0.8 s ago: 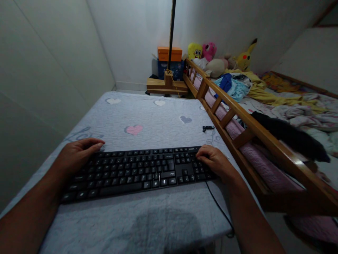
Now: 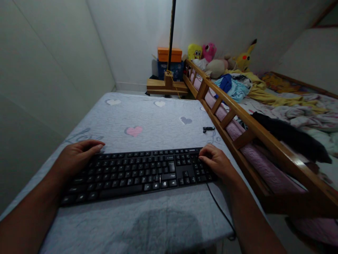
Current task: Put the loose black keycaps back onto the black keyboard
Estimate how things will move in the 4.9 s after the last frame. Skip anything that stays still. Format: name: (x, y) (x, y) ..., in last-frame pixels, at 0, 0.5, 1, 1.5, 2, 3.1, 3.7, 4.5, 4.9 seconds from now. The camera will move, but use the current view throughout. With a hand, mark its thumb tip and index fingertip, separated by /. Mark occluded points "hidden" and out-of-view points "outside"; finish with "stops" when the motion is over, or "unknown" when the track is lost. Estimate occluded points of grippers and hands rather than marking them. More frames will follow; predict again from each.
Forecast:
black keycap: (204, 131) (204, 131) (205, 131) (201, 139) hidden hidden hidden hidden hidden
right hand: (201, 157)/(201, 158) (207, 144)/(207, 147) (205, 130)/(205, 130) (202, 138)/(200, 135) (194, 152)/(190, 152) (196, 162)/(193, 161) stops

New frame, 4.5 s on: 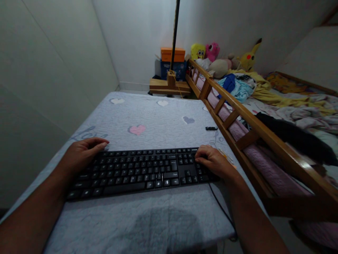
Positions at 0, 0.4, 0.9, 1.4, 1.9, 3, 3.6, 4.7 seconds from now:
right hand: (198, 160)/(197, 162) (198, 159)/(197, 162) (198, 159)/(197, 162) (198, 159)/(198, 162) (197, 159)/(198, 162) (207, 142)/(206, 144) (209, 129)/(206, 127) (199, 156)/(194, 155)

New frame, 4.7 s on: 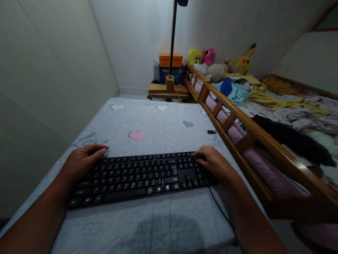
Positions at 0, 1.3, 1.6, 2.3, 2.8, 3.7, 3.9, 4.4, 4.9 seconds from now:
right hand: (198, 160)/(193, 159) (198, 158)/(195, 161) (195, 157)/(195, 161) (195, 157)/(195, 160) (196, 157)/(196, 160) (196, 157)/(196, 159) (201, 149)/(200, 151) (211, 133)/(209, 130) (209, 133)/(207, 131)

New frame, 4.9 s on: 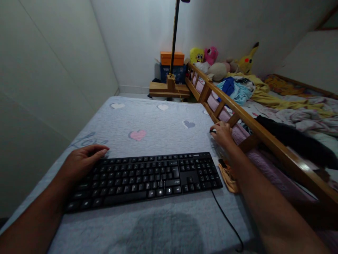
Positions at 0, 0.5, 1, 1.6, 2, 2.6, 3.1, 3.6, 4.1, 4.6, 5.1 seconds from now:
black keycap: (211, 131) (203, 160) hidden hidden hidden hidden hidden hidden hidden hidden hidden
black keycap: (215, 133) (215, 133) (215, 133) (215, 133) (215, 133) (215, 133) (215, 133) (215, 133) (215, 133) (215, 132) (211, 157)
right hand: (212, 133)/(210, 132) (205, 162)/(201, 160) (203, 159)/(198, 159) (205, 160)/(201, 161) (202, 159)/(200, 162) (202, 159)/(202, 162) (203, 159)/(204, 161) (206, 157)/(204, 159) (218, 133)/(215, 130) (215, 134)/(213, 132) (211, 157)/(208, 155)

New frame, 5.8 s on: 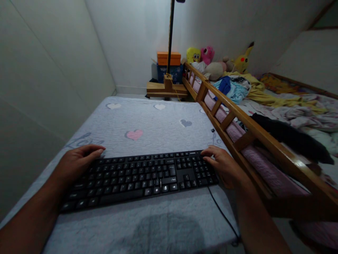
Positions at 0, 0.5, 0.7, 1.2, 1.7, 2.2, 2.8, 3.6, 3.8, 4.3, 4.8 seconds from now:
black keycap: (213, 131) (213, 131) (213, 131) (213, 131) (213, 131) (213, 131) (213, 131) (212, 131) (213, 131) (210, 145) (208, 153)
right hand: (205, 158)/(201, 157) (205, 157)/(202, 160) (205, 157)/(202, 159) (205, 157)/(202, 159) (204, 157)/(203, 159) (204, 157)/(204, 159) (204, 156)/(203, 157) (213, 131)/(211, 131) (213, 131)/(213, 130) (211, 146)/(211, 145) (208, 154)/(208, 155)

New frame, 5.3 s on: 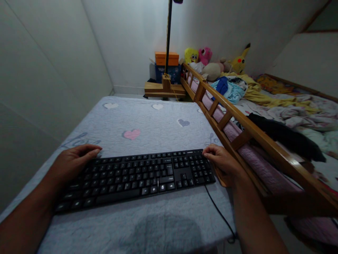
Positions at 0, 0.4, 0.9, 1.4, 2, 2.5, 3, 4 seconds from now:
right hand: (204, 155)/(204, 157) (204, 156)/(204, 157) (204, 155)/(204, 157) (204, 155)/(205, 157) (206, 159)/(204, 156) (205, 154)/(205, 150) stops

